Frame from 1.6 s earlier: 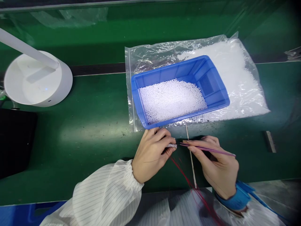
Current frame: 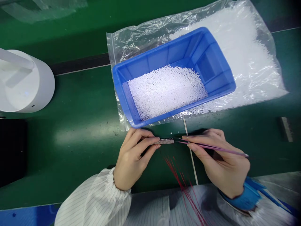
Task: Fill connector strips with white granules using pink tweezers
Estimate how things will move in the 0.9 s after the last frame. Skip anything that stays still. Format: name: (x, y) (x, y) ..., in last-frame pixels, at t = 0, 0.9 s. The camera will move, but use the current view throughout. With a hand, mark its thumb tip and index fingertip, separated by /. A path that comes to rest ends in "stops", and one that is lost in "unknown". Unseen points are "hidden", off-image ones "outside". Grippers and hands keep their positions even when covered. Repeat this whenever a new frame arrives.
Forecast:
pink tweezers: (213, 148) (223, 142)
right hand: (190, 145)/(187, 140) (197, 139)/(197, 136)

